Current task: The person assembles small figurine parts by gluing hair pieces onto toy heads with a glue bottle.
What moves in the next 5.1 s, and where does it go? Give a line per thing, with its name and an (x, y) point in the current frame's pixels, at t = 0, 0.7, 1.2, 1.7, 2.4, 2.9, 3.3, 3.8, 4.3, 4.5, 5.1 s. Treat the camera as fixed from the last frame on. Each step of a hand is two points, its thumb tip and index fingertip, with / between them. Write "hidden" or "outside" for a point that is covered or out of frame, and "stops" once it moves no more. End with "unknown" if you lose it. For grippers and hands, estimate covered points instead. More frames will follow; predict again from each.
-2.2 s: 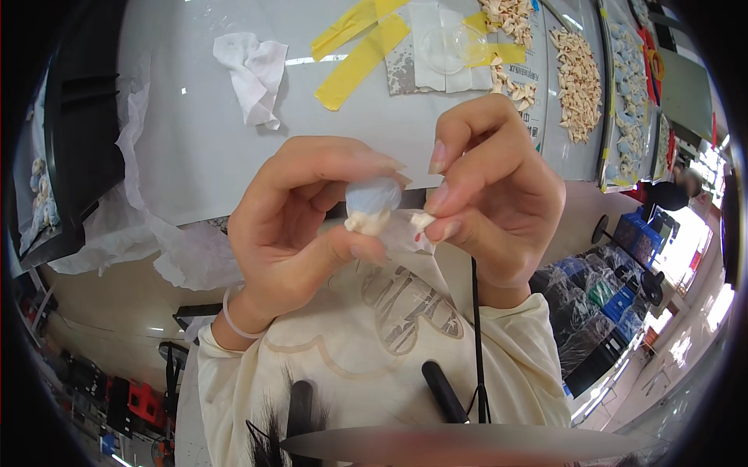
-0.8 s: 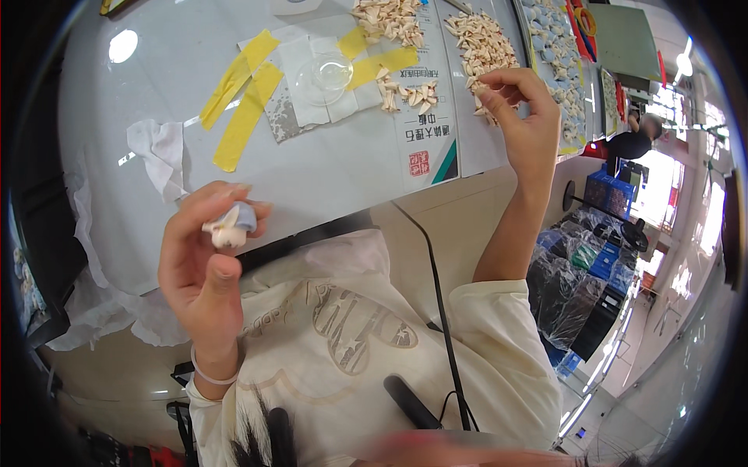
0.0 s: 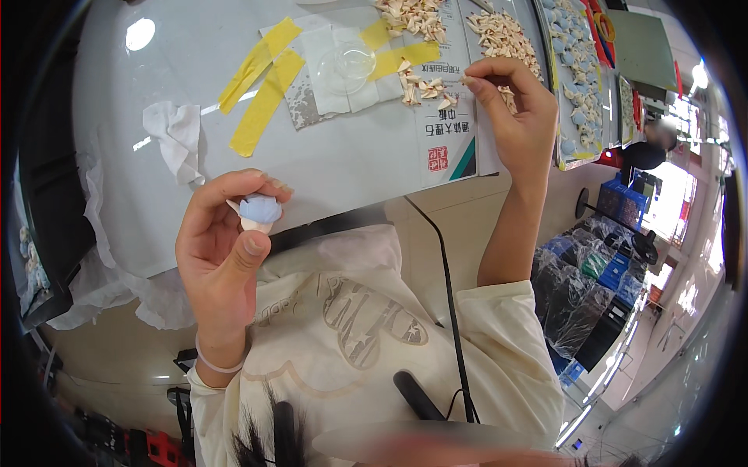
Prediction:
toy head with blue hair: (258, 214) (270, 220) (245, 216) (224, 219) (270, 247) (303, 281) (306, 264) (372, 272) (398, 254) (397, 237) (433, 232)
small cream hair piece: (466, 81) (417, 125) (353, 54) (371, 60) (317, 243) (327, 264) (328, 267) (390, 275) (410, 257) (410, 249) hidden
left hand: (264, 243)/(251, 175) (265, 257)/(267, 184) (237, 247)/(253, 171) (213, 252)/(235, 173) (279, 312)/(266, 209) (320, 331)/(298, 256) (310, 305)/(286, 206) (378, 296)/(364, 253) (399, 284)/(389, 230) (401, 268)/(368, 183) (407, 261)/(388, 184)
right hand: (476, 82)/(477, 74) (427, 125)/(427, 110) (365, 53)/(368, 30) (392, 46)/(387, 30) (325, 251)/(328, 213) (313, 284)/(343, 264) (343, 315)/(350, 241) (391, 252)/(407, 258) (409, 256)/(429, 244) (409, 274)/(421, 222) (429, 241)/(446, 204)

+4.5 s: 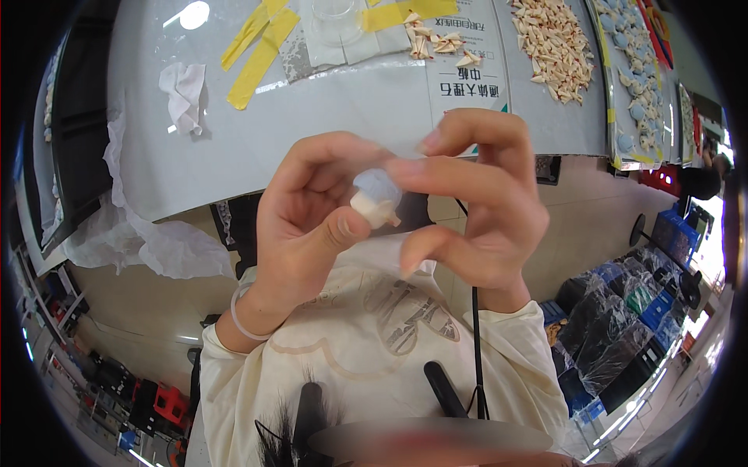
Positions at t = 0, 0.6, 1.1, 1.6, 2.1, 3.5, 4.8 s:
toy head with blue hair: (375, 197) (431, 201) (639, 97) (423, 194) (350, 230) (637, 104) (632, 93)
left hand: (356, 229)/(358, 136) (386, 232)/(380, 137) (293, 272)/(293, 252) (292, 225)/(304, 201) (311, 239)/(298, 222) (281, 144)/(290, 133) (39, 196)/(34, 176)
right hand: (391, 250)/(407, 181) (429, 215)/(445, 163) (631, 102)/(640, 89) (386, 221)/(458, 168) (338, 254)/(352, 231) (632, 108)/(643, 97) (623, 101)/(634, 81)

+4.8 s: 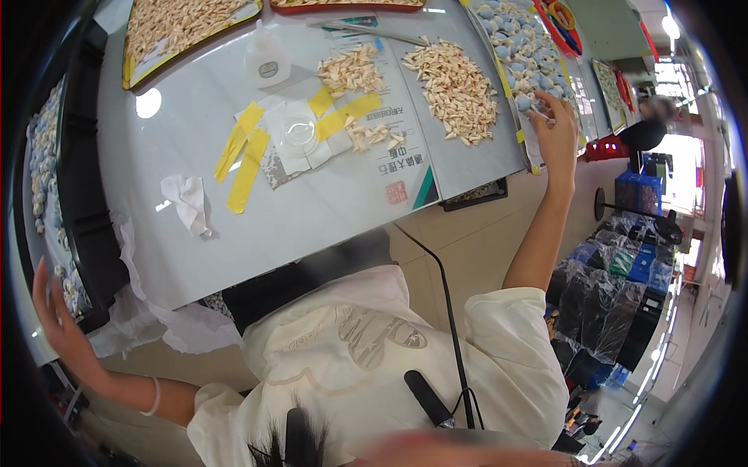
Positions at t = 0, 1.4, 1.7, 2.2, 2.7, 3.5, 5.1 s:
toy head with blue hair: hidden hidden (75, 275) (64, 310) (251, 261) (240, 249) (288, 280)
small cream hair piece with red tip: hidden hidden hidden (426, 84) (315, 125) (302, 135) (297, 270)
left hand: (52, 287)/(42, 267) (81, 266)/(76, 253) (83, 286)/(74, 271) (75, 320)/(62, 314) (261, 298)/(248, 258) (247, 300)/(245, 231) (288, 280)/(268, 270)
right hand: (533, 116)/(539, 94) (490, 98)/(491, 86) (477, 96)/(479, 87) (432, 85)/(435, 68) (326, 125)/(321, 113) (311, 125)/(303, 109) (288, 286)/(311, 268)

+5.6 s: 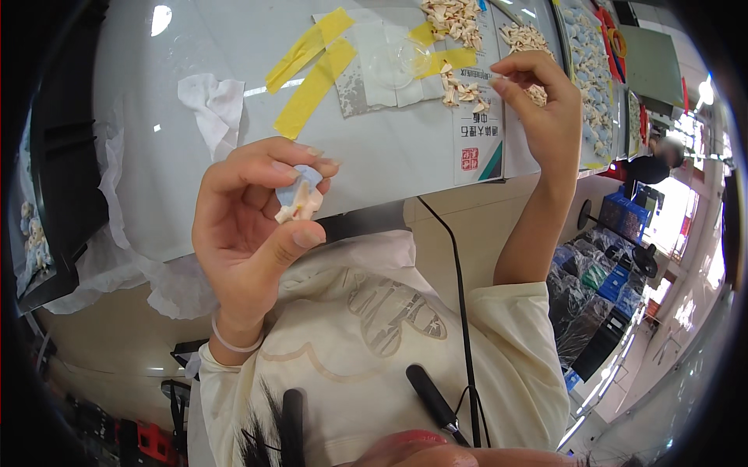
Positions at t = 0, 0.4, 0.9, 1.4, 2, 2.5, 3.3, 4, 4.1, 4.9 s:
toy head with blue hair: (300, 194) (307, 194) (297, 172) (305, 182) (291, 184) (297, 168) (305, 163) (337, 183) (346, 187) (364, 229)
small cream hair piece with red tip: (289, 209) (292, 195) (274, 171) (280, 180) (276, 166) (273, 154) (280, 153) hidden hidden hidden
small cream hair piece: hidden (465, 92) (485, 76) (487, 66) (479, 56) (410, 56) (430, 69) (387, 195) (375, 191) (395, 229)
left hand: (326, 243)/(283, 161) (324, 233)/(294, 155) (291, 199)/(289, 138) (320, 224)/(293, 141) (309, 239)/(288, 152) (293, 192)/(305, 135) (308, 185)/(312, 132) (340, 217)/(325, 136) (355, 227)/(327, 143) (372, 269)/(354, 195)
right hand: (504, 86)/(505, 68) (481, 95)/(484, 84) (499, 76)/(498, 71) (501, 72)/(497, 59) (491, 61)/(497, 43) (435, 54)/(426, 36) (448, 60)/(444, 44) (382, 212)/(402, 171) (373, 211)/(395, 169) (381, 254)/(413, 206)

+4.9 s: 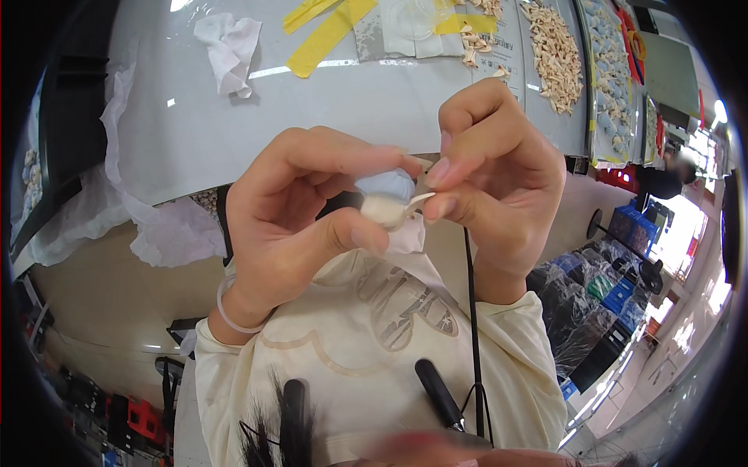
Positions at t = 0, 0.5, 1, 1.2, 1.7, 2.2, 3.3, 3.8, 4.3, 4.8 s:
toy head with blue hair: (385, 198) (384, 197) (363, 173) (358, 169) (384, 163) (622, 108) (613, 109) hidden hidden hidden
small cream hair piece: (420, 201) (408, 201) (386, 180) (379, 181) hidden hidden hidden hidden hidden hidden
left hand: (389, 247)/(376, 158) (388, 246)/(375, 157) (361, 211)/(357, 121) (345, 200)/(351, 118) (353, 182)/(367, 104) (335, 160)/(323, 106) unknown
right hand: (402, 229)/(442, 177) (406, 196)/(432, 176) (394, 216)/(435, 141) (364, 218)/(380, 122) (373, 195)/(388, 130) (612, 109)/(622, 94) (607, 109)/(611, 96) (577, 93)/(580, 78) (590, 86)/(594, 76) (598, 82)/(599, 73)

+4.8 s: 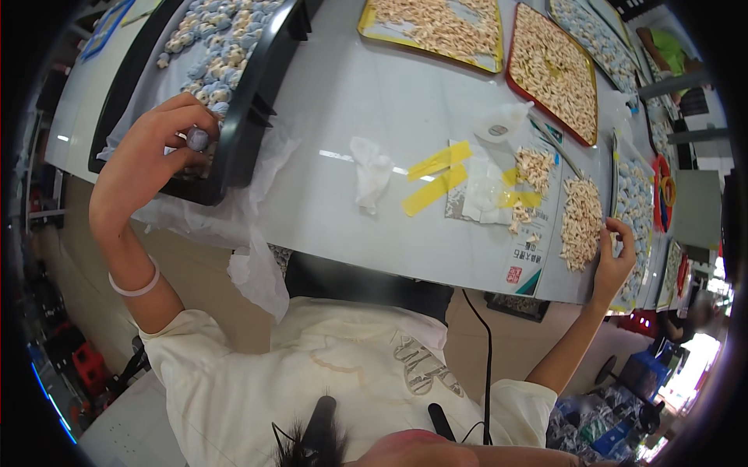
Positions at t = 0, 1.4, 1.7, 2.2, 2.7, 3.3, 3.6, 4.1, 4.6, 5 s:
toy head with blue hair: (198, 139) (428, 245) (427, 221) (436, 220) (438, 225) (438, 220) (444, 237) (443, 277) (429, 281) (432, 281)
small cream hair piece with red tip: hidden (610, 226) (582, 233) (528, 190) (501, 185) (495, 189) (502, 234) (454, 289) (474, 308) (458, 308)
left hand: (190, 155)/(205, 131) (425, 276)/(422, 229) (429, 243)/(422, 204) (435, 228)/(436, 203) (438, 244)/(441, 214) (437, 226)/(439, 200) (441, 241)/(439, 216) (438, 315)/(439, 252) (436, 320)/(436, 255) (427, 307)/(432, 254)
right hand: (608, 231)/(611, 223) (608, 232)/(613, 223) (578, 236)/(589, 223) (533, 193)/(539, 181) (515, 191)/(516, 180) (507, 185)/(514, 173) (502, 231)/(517, 219) (449, 295)/(472, 274) (467, 317)/(493, 297) (449, 317)/(476, 298)

